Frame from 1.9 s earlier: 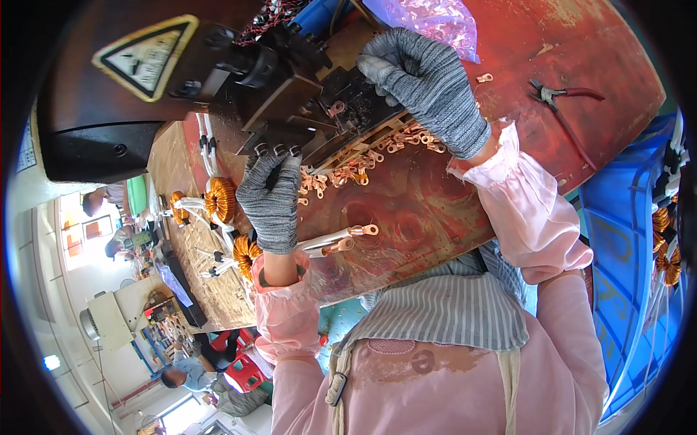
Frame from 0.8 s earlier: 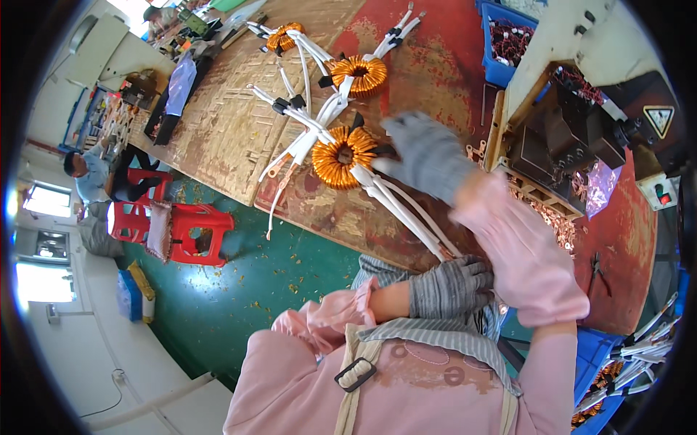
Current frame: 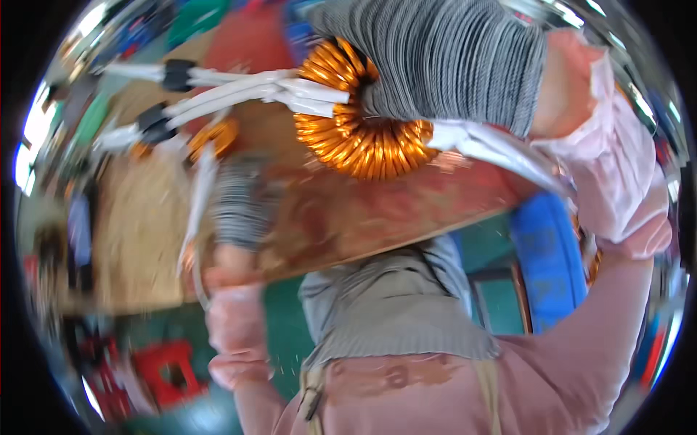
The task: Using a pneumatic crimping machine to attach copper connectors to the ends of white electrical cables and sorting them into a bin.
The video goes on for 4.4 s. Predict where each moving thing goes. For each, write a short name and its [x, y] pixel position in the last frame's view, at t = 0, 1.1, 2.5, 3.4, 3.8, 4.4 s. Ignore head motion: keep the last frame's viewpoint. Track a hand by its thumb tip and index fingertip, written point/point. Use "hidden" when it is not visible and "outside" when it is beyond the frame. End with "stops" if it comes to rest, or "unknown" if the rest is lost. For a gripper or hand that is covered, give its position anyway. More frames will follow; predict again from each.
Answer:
copper toroidal coil with white cables: [213, 139] [170, 153] [241, 201] [279, 168] [307, 139] [305, 142]
left hand: [272, 187]/[261, 169] [166, 132]/[162, 128] [206, 219]/[195, 209] [377, 200]/[383, 179] [367, 138]/[371, 119] [378, 140]/[382, 130]
right hand: [336, 99]/[306, 60] [586, 241]/[591, 229] [380, 192]/[378, 191] [428, 176]/[422, 190] [380, 173]/[380, 164] [393, 174]/[388, 167]

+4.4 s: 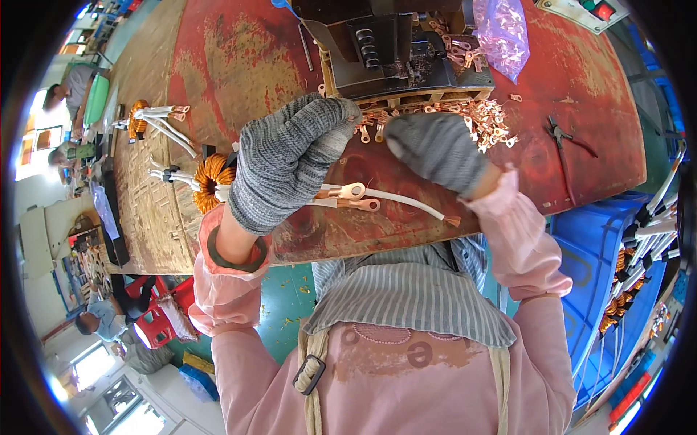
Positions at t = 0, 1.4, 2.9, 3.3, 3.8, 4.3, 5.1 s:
copper toroidal coil with white cables: [215, 183] [224, 180] [226, 174] [235, 160] [246, 155] [238, 158] [233, 163]
copper ring connector: hidden hidden [399, 101] [401, 71] [388, 60] [375, 58] [389, 89]
left hand: [343, 132]/[351, 112] [364, 135]/[374, 113] [322, 138]/[335, 116] [327, 107]/[341, 86] [310, 103]/[316, 84] [307, 104]/[314, 84] [305, 139]/[305, 125]
right hand: [398, 141]/[393, 128] [410, 144]/[400, 129] [418, 106]/[410, 95] [424, 68]/[416, 59] [410, 54]/[404, 42] [413, 50]/[414, 43] [439, 183]/[441, 166]

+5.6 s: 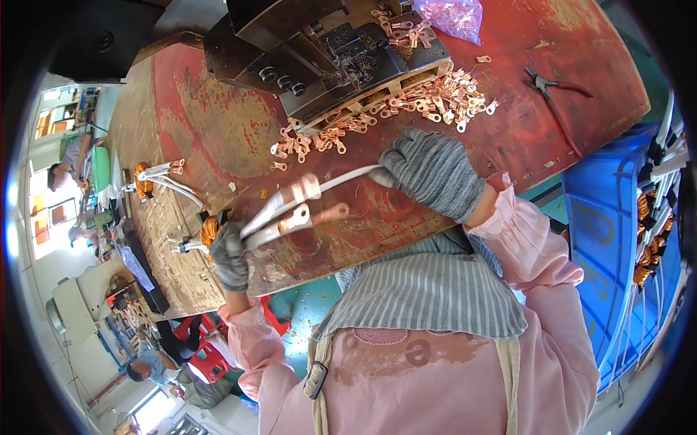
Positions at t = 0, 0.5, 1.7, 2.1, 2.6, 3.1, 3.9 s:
copper ring connector: [305, 190] [349, 219] [346, 207] [349, 207] [343, 203] [339, 189] [326, 129]
copper ring connector: hidden hidden [389, 137] [388, 142] [374, 137] [355, 117] [340, 78]
left hand: [235, 233]/[241, 227] [337, 179]/[346, 158] [362, 158]/[364, 140] [365, 159]/[364, 143] [358, 158]/[360, 126] [301, 153]/[305, 130] [285, 125]/[282, 106]
right hand: [383, 174]/[391, 161] [381, 164]/[395, 151] [402, 147]/[390, 130] [400, 148]/[384, 133] [392, 141]/[381, 127] [373, 117]/[363, 107] [360, 67]/[351, 59]

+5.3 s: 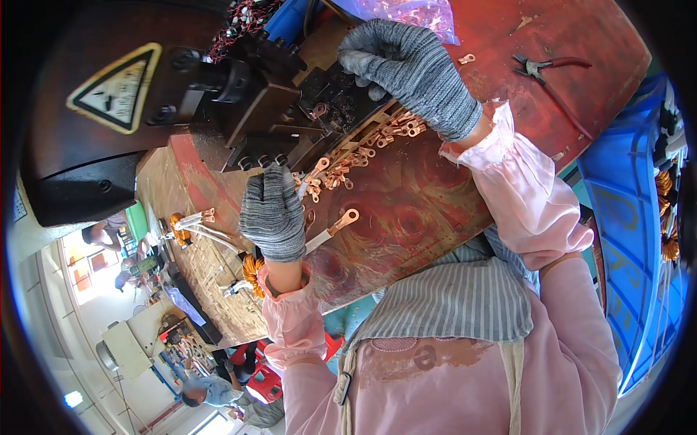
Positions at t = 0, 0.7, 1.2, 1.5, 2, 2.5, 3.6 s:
copper toroidal coil with white cables: [255, 274] [251, 286] [277, 267] [284, 263] [267, 284] hidden hidden
copper toroidal coil with white cables: [180, 228] [180, 228] [180, 228] [180, 228] [180, 228] [183, 234] [233, 229]
left hand: [279, 171]/[272, 164] [351, 237]/[346, 204] [452, 276]/[454, 255] [353, 315]/[334, 306] [209, 264]/[205, 257] [229, 211]/[227, 205] [273, 235]/[263, 216]
right hand: [344, 62]/[340, 52] [407, 207]/[413, 206] [291, 244]/[273, 216] [283, 257]/[265, 234] [264, 276]/[243, 255] unknown

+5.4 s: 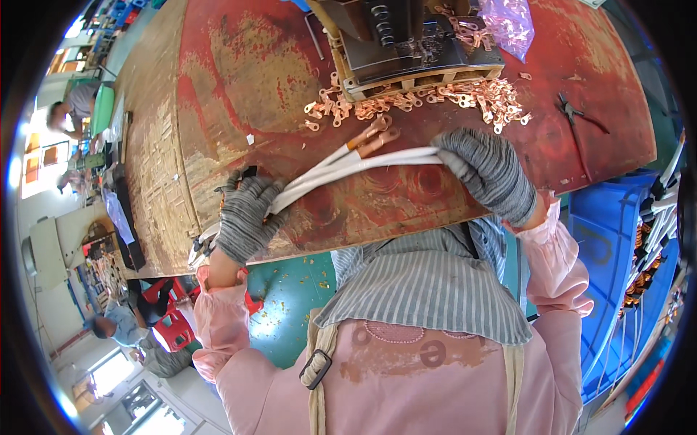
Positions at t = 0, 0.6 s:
copper toroidal coil with white cables: [237, 207] [238, 154]
left hand: [284, 211]/[282, 182] [336, 182]/[346, 128]

